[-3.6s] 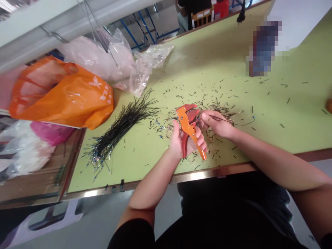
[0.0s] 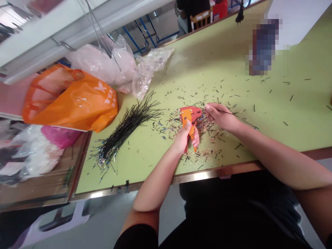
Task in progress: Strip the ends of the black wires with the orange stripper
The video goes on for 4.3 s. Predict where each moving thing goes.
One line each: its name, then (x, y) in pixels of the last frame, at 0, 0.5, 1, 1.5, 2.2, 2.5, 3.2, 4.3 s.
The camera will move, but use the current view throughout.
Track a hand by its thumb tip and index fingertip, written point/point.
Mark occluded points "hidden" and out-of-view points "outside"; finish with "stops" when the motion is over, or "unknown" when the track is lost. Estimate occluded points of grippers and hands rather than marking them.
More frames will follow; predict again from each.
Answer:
orange and red wire stripper: (190, 125) (189, 124) (165, 122) (185, 124) (190, 127) (189, 126) (192, 127) (194, 130)
single black wire: (231, 115) (229, 111) (245, 100) (239, 105) (232, 105) (230, 106) (231, 103) (223, 113)
left hand: (188, 119)/(194, 138) (175, 114)/(200, 128) (152, 114)/(170, 121) (175, 113)/(196, 124) (182, 117)/(203, 131) (182, 115)/(197, 135) (176, 117)/(196, 136) (179, 118)/(198, 134)
right hand: (204, 104)/(208, 117) (208, 98)/(213, 114) (233, 79)/(234, 101) (218, 99)/(221, 113) (213, 101)/(218, 116) (212, 97)/(216, 114) (216, 92)/(224, 106) (205, 103)/(215, 115)

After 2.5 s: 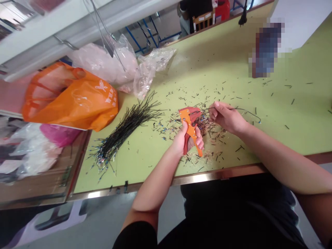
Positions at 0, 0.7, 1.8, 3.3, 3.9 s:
single black wire: (232, 109) (233, 106) (225, 115) (222, 117) (225, 117)
left hand: (183, 116)/(198, 137) (178, 118)/(197, 138) (180, 119)/(199, 136) (177, 120)/(200, 134) (179, 118)/(198, 136)
right hand: (214, 99)/(217, 116) (218, 94)/(226, 108) (207, 105)/(216, 117) (202, 114)/(205, 123) (202, 114)/(203, 123)

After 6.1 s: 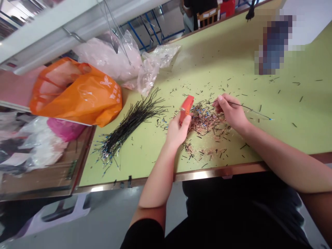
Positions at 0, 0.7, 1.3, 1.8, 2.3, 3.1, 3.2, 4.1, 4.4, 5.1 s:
orange and red wire stripper: (185, 115) (194, 121) (194, 122) (193, 121) (199, 125) (184, 119) (184, 119) (195, 123) (196, 124) (197, 124)
single black wire: (243, 106) (239, 117) (241, 106) (237, 107) (236, 111) (252, 83) (260, 71) (232, 111) (228, 110) (230, 112)
left hand: (188, 113)/(192, 112) (189, 115)/(204, 115) (186, 111)/(207, 117) (185, 110)/(206, 119) (192, 115)/(210, 128) (181, 106)/(189, 127) (179, 106)/(188, 126) (193, 115)/(199, 130) (193, 113)/(200, 132) (191, 117)/(205, 131)
right hand: (218, 95)/(214, 107) (212, 103)/(212, 111) (219, 94)/(216, 107) (216, 98)/(213, 110) (212, 102)/(216, 116) (238, 82)/(237, 77) (255, 69)/(255, 63) (209, 107)/(207, 110) (210, 107)/(207, 109) (214, 105)/(208, 107)

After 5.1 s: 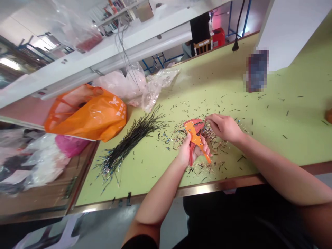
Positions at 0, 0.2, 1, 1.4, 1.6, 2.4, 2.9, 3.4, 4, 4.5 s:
orange and red wire stripper: (195, 138) (196, 139) (194, 138) (190, 138) (181, 134) (194, 139) (194, 140) (193, 140) (192, 140) (186, 135)
single black wire: (225, 126) (225, 126) (225, 127) (223, 127) (232, 120) (223, 126) (222, 127) (222, 128) (228, 122) (223, 126)
left hand: (189, 132)/(202, 144) (190, 132)/(202, 144) (190, 134)/(200, 146) (191, 130)/(195, 147) (174, 124)/(182, 140) (188, 136)/(202, 147) (191, 135)/(199, 149) (192, 134)/(197, 150) (177, 133)/(193, 146) (176, 125)/(192, 139)
right hand: (210, 120)/(205, 122) (210, 121)/(206, 123) (211, 124)/(207, 126) (210, 124)/(206, 126) (223, 111)/(218, 113) (212, 123)/(208, 125) (210, 124)/(207, 127) (210, 125)/(206, 126) (222, 116)/(215, 118) (210, 125)/(208, 128)

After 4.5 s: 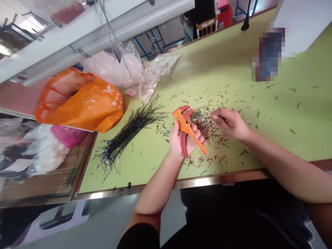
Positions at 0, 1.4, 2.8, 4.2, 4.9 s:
orange and red wire stripper: (186, 128) (193, 134) (183, 120) (189, 126) (189, 125)
single black wire: (227, 119) (218, 129) (223, 115) (219, 123) (223, 123)
left hand: (176, 117)/(192, 131) (182, 124)/(200, 143) (189, 120)/(185, 115) (190, 123)/(197, 117) (190, 121)/(198, 122)
right hand: (213, 117)/(210, 120) (203, 127)/(199, 130) (212, 111)/(209, 113) (206, 122)/(205, 125) (210, 118)/(207, 121)

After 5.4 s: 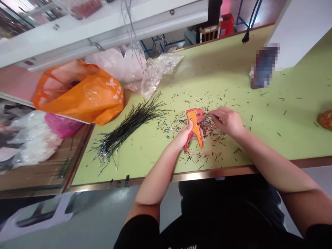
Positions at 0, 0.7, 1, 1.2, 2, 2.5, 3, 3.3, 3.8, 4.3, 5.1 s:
orange and red wire stripper: (195, 127) (197, 128) (197, 129) (196, 129) (199, 130) (197, 129) (197, 131) (197, 130) (164, 118) (196, 131) (196, 132)
single black wire: (222, 118) (220, 120) (221, 119) (221, 119) (222, 118) (222, 120) (222, 122) (222, 121) (248, 101) (219, 127) (218, 130)
left hand: (192, 120)/(201, 134) (195, 122)/(204, 133) (196, 123)/(206, 129) (198, 125)/(205, 131) (202, 128)/(204, 136) (201, 126)/(202, 137) (200, 123)/(201, 138) (195, 120)/(199, 136) (161, 111)/(174, 124) (187, 120)/(201, 137) (182, 119)/(199, 138)
right hand: (211, 114)/(208, 116) (213, 118)/(206, 117) (211, 118)/(210, 117) (211, 119)/(210, 118) (214, 119)/(214, 117) (213, 120)/(214, 120) (210, 118)/(209, 122) (210, 117)/(208, 121) (236, 98)/(231, 101) (205, 124)/(203, 129) (202, 126)/(198, 129)

